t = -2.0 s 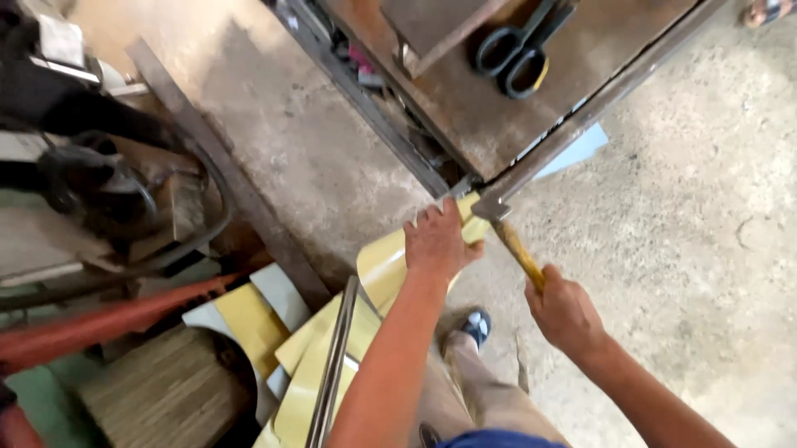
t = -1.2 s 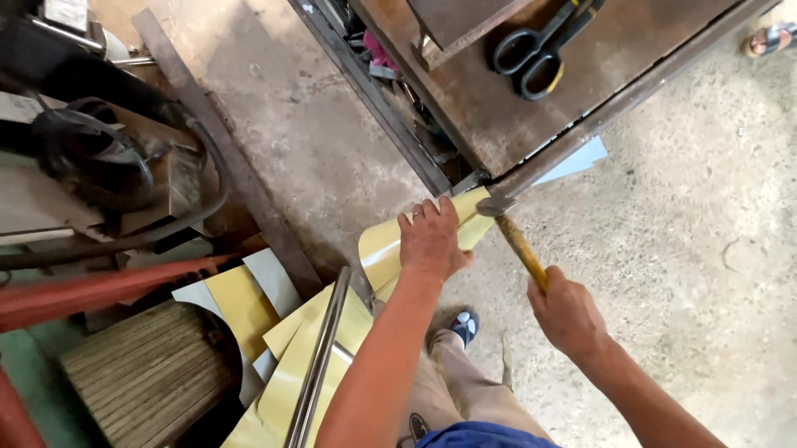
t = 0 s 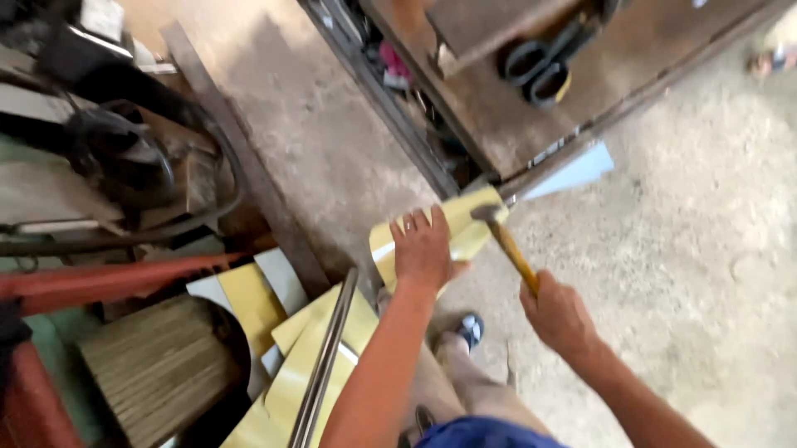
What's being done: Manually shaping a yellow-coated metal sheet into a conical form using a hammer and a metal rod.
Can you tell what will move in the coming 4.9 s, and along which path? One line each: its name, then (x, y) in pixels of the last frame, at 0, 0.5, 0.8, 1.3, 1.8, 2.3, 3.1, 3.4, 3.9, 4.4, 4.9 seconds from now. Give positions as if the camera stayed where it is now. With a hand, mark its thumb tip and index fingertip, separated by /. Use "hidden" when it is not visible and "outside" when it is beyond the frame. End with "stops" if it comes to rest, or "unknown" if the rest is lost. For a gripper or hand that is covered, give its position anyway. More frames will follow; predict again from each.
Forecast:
yellow-handled hammer: (511, 249) (525, 266) (507, 263) (537, 218) (551, 114) stops
yellow sheet-metal cone: (446, 230) (443, 232) (444, 231) (445, 237) (444, 199) (444, 199) (451, 270) (456, 261) (452, 265) (449, 272) (446, 272)
flat metal bar with black handle: hidden hidden hidden outside outside outside (481, 337) (443, 316) (464, 276) (515, 291) (463, 273)
left hand: (469, 268)/(432, 204) (465, 271)/(427, 209) (466, 270)/(430, 210) (473, 240)/(429, 192) outside outside (379, 276)/(433, 249) (414, 262)/(452, 244) (419, 256)/(450, 237) stops
right hand: (524, 288)/(539, 293) (523, 297)/(535, 303) (514, 301)/(529, 302) (538, 229)/(550, 230) (530, 163)/(537, 166) (515, 313)/(518, 316) (393, 360)/(399, 377) (367, 340)/(369, 359) (400, 310)/(390, 328) (419, 310)/(402, 328) (406, 314)/(395, 330)

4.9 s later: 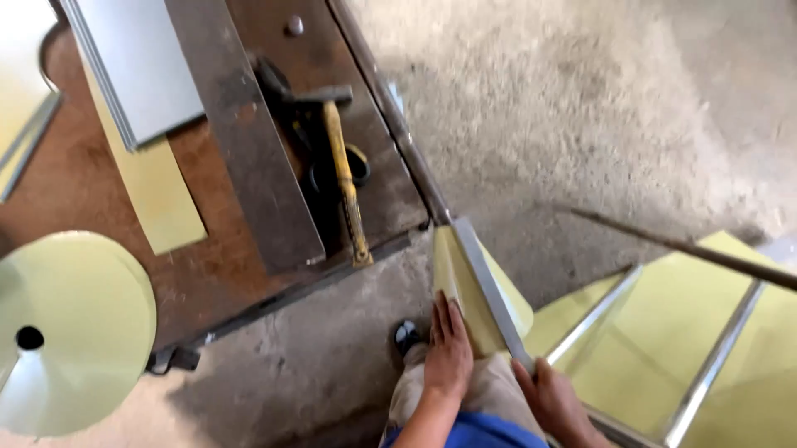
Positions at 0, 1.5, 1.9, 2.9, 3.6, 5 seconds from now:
yellow sheet-metal cone: (476, 292) (464, 276) (462, 283) (459, 282) (463, 291) (469, 298)
flat metal bar with black handle: (493, 299) (516, 265) (543, 271) (501, 307) (489, 292) (483, 306)
left hand: (461, 329)/(450, 299) (452, 327)/(440, 297) (453, 330)/(441, 296) (447, 333)/(432, 301) (441, 330)/(425, 301) (443, 340)/(424, 307)
right hand: (524, 359)/(538, 371) (523, 361)/(538, 376) (512, 354)/(525, 368) (515, 361)/(531, 375) (511, 353)/(526, 370) (504, 364)/(527, 379)

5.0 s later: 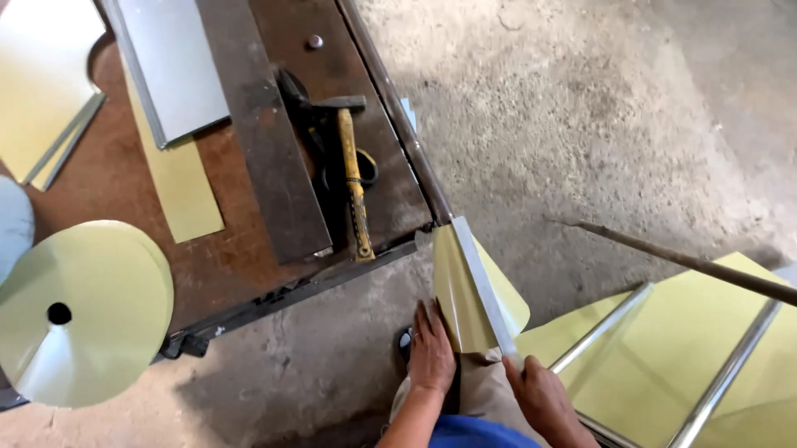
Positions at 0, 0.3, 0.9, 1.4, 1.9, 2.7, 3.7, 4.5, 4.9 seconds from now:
yellow sheet-metal cone: (473, 292) (468, 282) (472, 290) (468, 278) (469, 276) (466, 285) (466, 280) (459, 275) (456, 276)
flat metal bar with black handle: (487, 296) (524, 281) (487, 295) (507, 272) (474, 286) (491, 291) (489, 284) (473, 285) (505, 264)
left hand: (446, 330)/(429, 297) (455, 326)/(436, 297) (442, 327)/(428, 298) (452, 320)/(435, 291) (437, 323)/(421, 292) (452, 329)/(438, 296) (443, 328)/(429, 296) (442, 328)/(426, 296) (432, 319)/(418, 289)
right hand: (505, 355)/(527, 371) (522, 361)/(536, 373) (505, 354)/(528, 370) (521, 345)/(538, 365) (498, 359)/(520, 373) (505, 355)/(526, 375) (507, 358)/(527, 377) (502, 351)/(520, 369) (516, 347)/(534, 367)

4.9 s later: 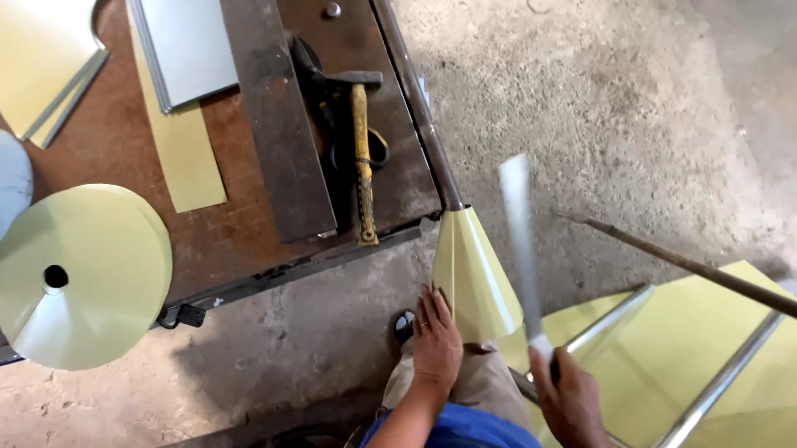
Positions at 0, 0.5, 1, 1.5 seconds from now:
flat metal bar with black handle: (526, 268) (532, 281) (634, 255) (507, 293)
right hand: (531, 352)/(547, 373) (523, 361)/(537, 376) (564, 359)/(569, 378) (532, 364)/(542, 376)

